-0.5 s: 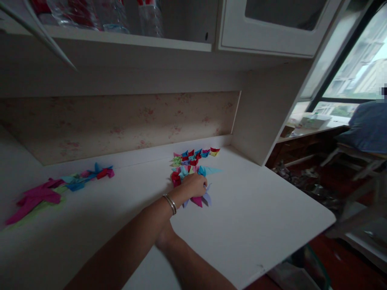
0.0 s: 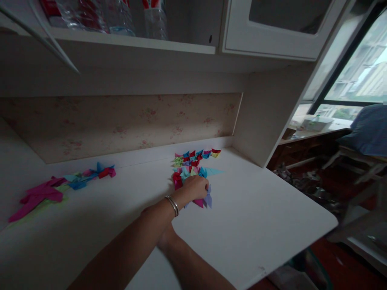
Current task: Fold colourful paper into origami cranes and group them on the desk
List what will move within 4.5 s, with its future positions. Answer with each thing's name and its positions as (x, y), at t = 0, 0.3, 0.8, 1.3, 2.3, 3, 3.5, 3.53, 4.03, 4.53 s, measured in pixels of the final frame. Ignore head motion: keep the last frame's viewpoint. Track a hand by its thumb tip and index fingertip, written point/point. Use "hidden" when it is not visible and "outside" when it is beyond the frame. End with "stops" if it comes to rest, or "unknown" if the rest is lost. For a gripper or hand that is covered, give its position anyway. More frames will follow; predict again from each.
left hand: (202, 191)/(209, 190) (202, 191)/(208, 191) (185, 180)/(188, 181) (127, 218)/(130, 220) (116, 227)/(120, 227) (116, 225)/(122, 221) (117, 221)/(122, 220) (117, 221)/(122, 220) (122, 218)/(127, 218) (122, 220)/(129, 217)

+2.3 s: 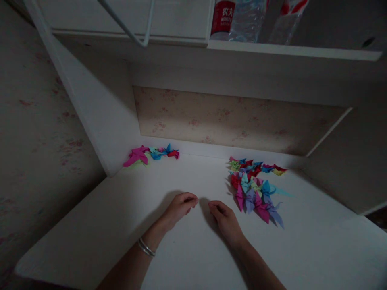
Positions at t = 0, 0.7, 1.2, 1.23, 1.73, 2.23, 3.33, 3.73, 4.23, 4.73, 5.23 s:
small magenta origami piece: (177, 155) (177, 155) (177, 155) (177, 155) (177, 155) (179, 154) (201, 201) (202, 199) stops
right hand: (210, 205)/(207, 208) (210, 205)/(207, 209) (200, 192)/(196, 194) (197, 190)/(193, 191) (178, 164)/(177, 159) (178, 159)/(180, 159) (208, 208)/(202, 203) (211, 204)/(209, 196) (212, 201)/(208, 204) (212, 202)/(208, 205) (212, 202)/(209, 207)

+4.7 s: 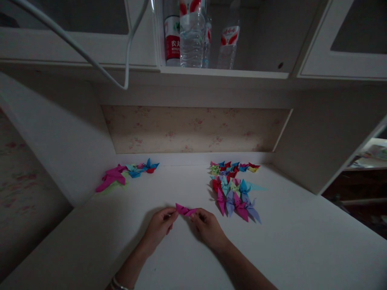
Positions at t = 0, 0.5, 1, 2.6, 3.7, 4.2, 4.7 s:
small magenta origami piece: (185, 211) (184, 211) (185, 211) (182, 208) hidden hidden (239, 173)
right hand: (191, 213)/(189, 217) (191, 213)/(189, 219) (192, 213)/(191, 220) (189, 203)/(189, 209) unknown

